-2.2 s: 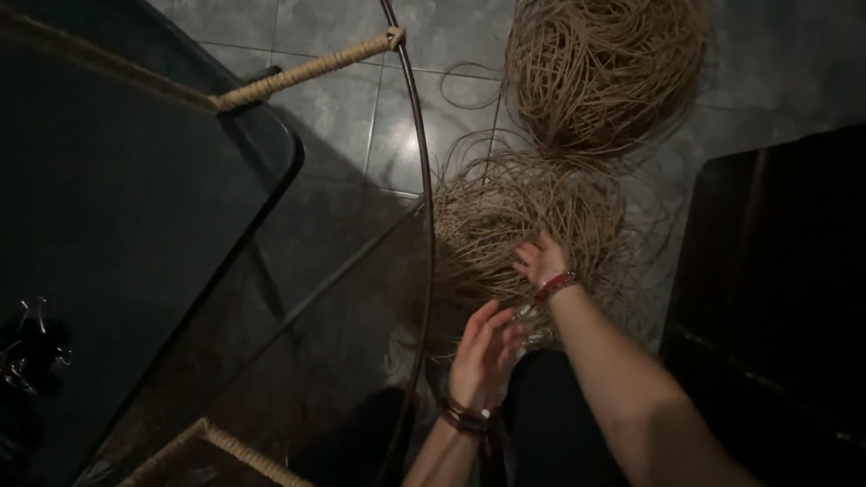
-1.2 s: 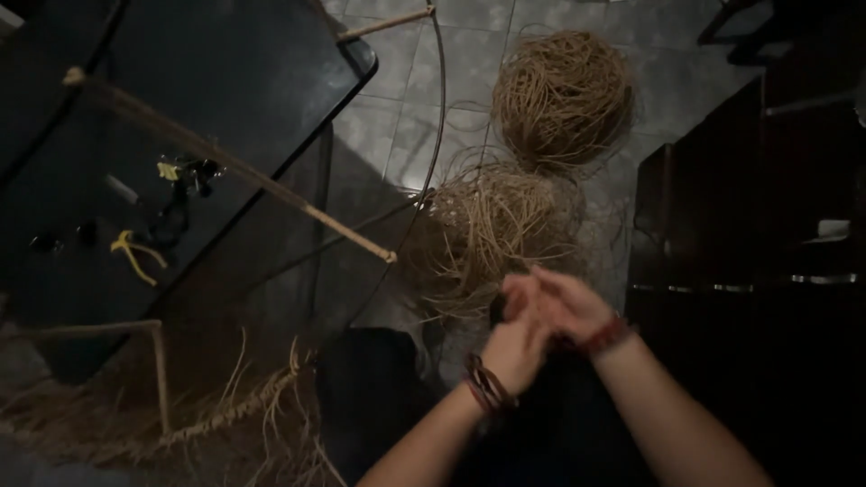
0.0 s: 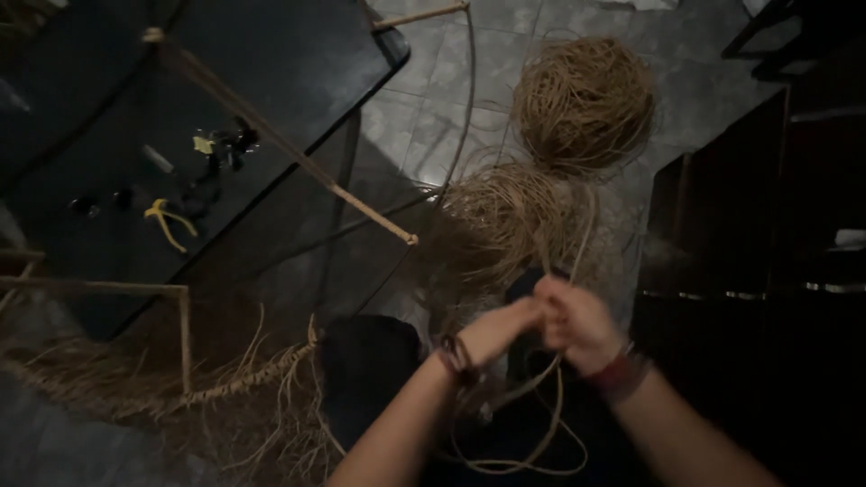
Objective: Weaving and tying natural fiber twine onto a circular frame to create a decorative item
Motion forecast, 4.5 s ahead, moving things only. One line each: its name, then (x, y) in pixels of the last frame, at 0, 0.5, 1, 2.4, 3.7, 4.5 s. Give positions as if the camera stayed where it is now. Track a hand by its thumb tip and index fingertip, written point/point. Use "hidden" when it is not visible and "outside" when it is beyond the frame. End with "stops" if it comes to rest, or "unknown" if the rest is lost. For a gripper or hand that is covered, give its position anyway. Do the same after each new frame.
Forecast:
tan twine strand: (555, 368) (510, 332) (498, 311) (472, 328) (451, 341) (421, 384)
left hand: (545, 300)/(548, 304) (511, 303)/(512, 307) (501, 275)/(525, 284) (448, 322)/(427, 294) (379, 334)/(392, 322) (381, 440)/(343, 380)
right hand: (539, 285)/(544, 302) (526, 282)/(503, 252) (507, 331)/(501, 349) (490, 330)/(476, 326) (514, 345)/(511, 354) (472, 351)/(485, 346)

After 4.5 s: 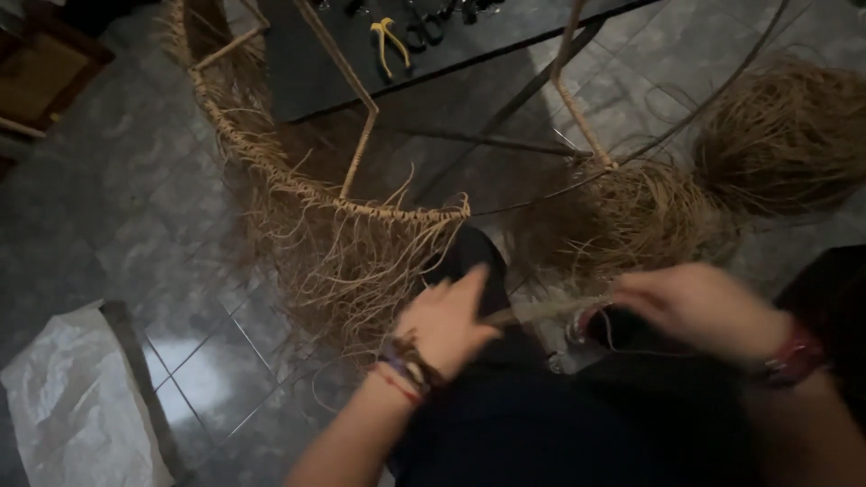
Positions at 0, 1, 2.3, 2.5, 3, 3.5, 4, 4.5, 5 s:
tan twine strand: (555, 310) (542, 302) (521, 283) (521, 266) (483, 192) (526, 239) (527, 215) (520, 250) (518, 257)
left hand: (496, 335)/(483, 268) (505, 341)/(482, 284) (485, 288)/(478, 301) (483, 259)/(478, 231) (531, 272)/(494, 206) (533, 284)/(534, 282) (534, 207)/(526, 208) (525, 286)/(518, 286) (535, 295)/(538, 306)
right hand: (620, 307)/(632, 310) (590, 297)/(602, 299) (570, 296)/(561, 288) (560, 266)/(561, 268) (513, 187)/(502, 174) (530, 257)/(521, 251) (540, 230)/(537, 227) (528, 245)/(522, 247) (529, 247)/(516, 252)

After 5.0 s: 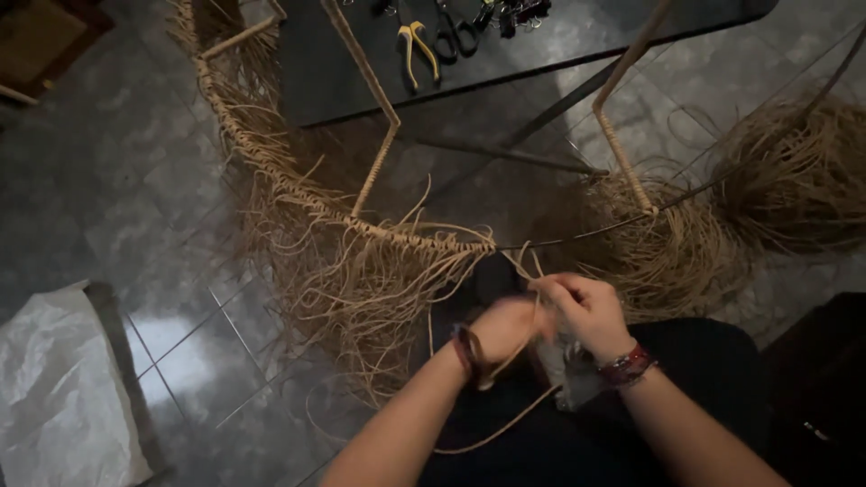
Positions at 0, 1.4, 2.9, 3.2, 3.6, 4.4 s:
tan twine strand: (533, 291) (517, 307) (513, 306) (516, 320) (491, 294) (478, 336)
left hand: (547, 331)/(549, 343) (519, 370)/(522, 377) (466, 307)/(477, 278) (515, 310)/(512, 272) (508, 266)/(512, 250) (473, 206)/(484, 208)
right hand: (547, 283)/(531, 286) (525, 282)/(510, 282) (522, 299)/(507, 307) (524, 290)/(522, 303) (528, 287)/(514, 281) (526, 312)/(515, 323)

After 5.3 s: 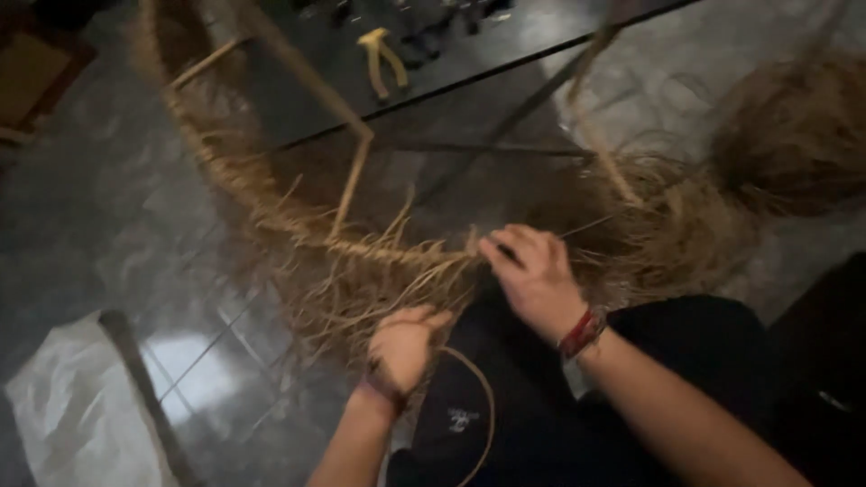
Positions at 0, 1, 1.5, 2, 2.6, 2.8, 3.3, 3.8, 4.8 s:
tan twine strand: hidden hidden (703, 309) (687, 295) (679, 411) (707, 413) (694, 399) (777, 360) (665, 349)
left hand: (440, 335)/(458, 318) (684, 254)/(683, 253) (716, 273)/(722, 287) (708, 396)/(682, 413) (630, 268)/(629, 277) (615, 272)/(613, 292) (732, 309)/(738, 321) (774, 393)/(743, 422) (695, 292)/(698, 289)
right hand: (494, 263)/(481, 247) (660, 251)/(668, 250) (716, 315)/(736, 345) (726, 304)/(705, 299) (864, 355)/(827, 351) outside/(865, 351) (737, 383)/(725, 411) (835, 275)/(795, 262) (755, 401)/(702, 376)

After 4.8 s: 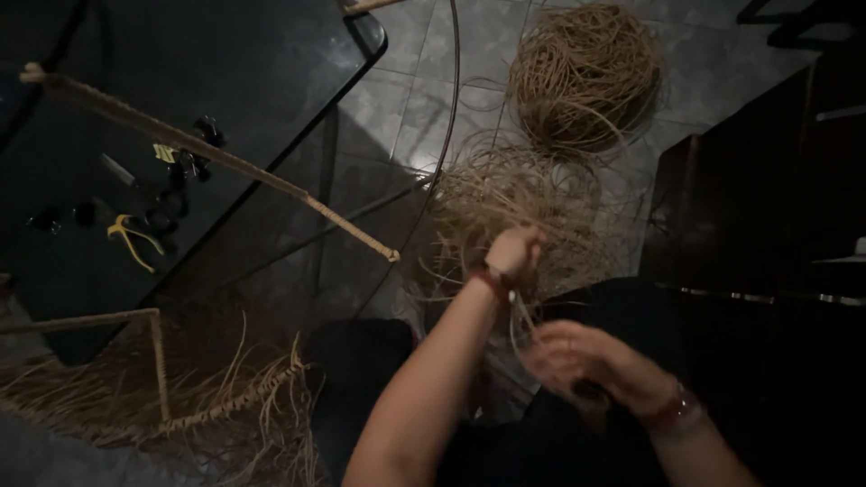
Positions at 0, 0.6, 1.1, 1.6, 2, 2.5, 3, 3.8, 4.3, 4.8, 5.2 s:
tan twine strand: (522, 318) (535, 306) (520, 291) (443, 270) (527, 284) (449, 337) (441, 330) (421, 374) (428, 381) (417, 415) (410, 423)
left hand: (540, 250)/(542, 246) (501, 322)/(511, 320) (513, 266)/(526, 281) (455, 278)/(470, 299) (509, 370)/(502, 347) (415, 296)/(434, 302) (419, 394)/(431, 388) (358, 373)/(398, 370) (375, 430)/(370, 410) (418, 447)/(414, 443) (407, 478)/(343, 399)
right hand: (560, 340)/(532, 336) (547, 236)/(525, 237) (516, 339)/(504, 322) (545, 318)/(518, 324) (526, 275)/(503, 297) (510, 330)/(483, 327) (471, 350)/(458, 360) (486, 374)/(485, 380) (491, 360)/(493, 357) (434, 425)/(448, 414) (435, 415)/(451, 405)

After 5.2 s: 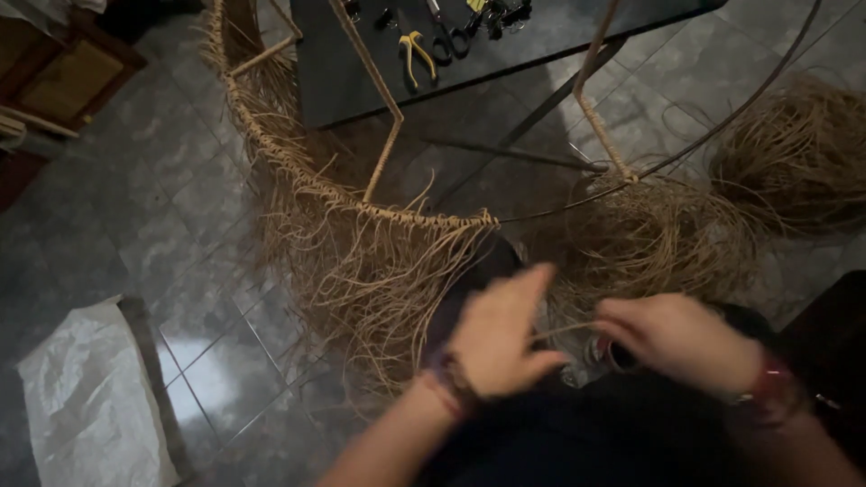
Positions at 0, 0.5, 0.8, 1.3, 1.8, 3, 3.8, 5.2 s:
tan twine strand: (566, 329) (567, 318) (559, 307) (570, 313) (555, 289) (559, 251) (560, 239) (527, 271)
left hand: (565, 360)/(548, 268) (561, 361)/(544, 271) (504, 311)/(487, 320) (545, 319)/(538, 319) (518, 290)/(518, 294) (569, 311)/(564, 313) (563, 259)/(556, 246) (531, 269)/(547, 286)
right hand: (598, 333)/(614, 334) (586, 323)/(603, 325) (628, 313)/(642, 322) (600, 327)/(616, 329) (605, 307)/(584, 286) (566, 273)/(546, 272) (576, 255)/(573, 252) (539, 252)/(535, 253)

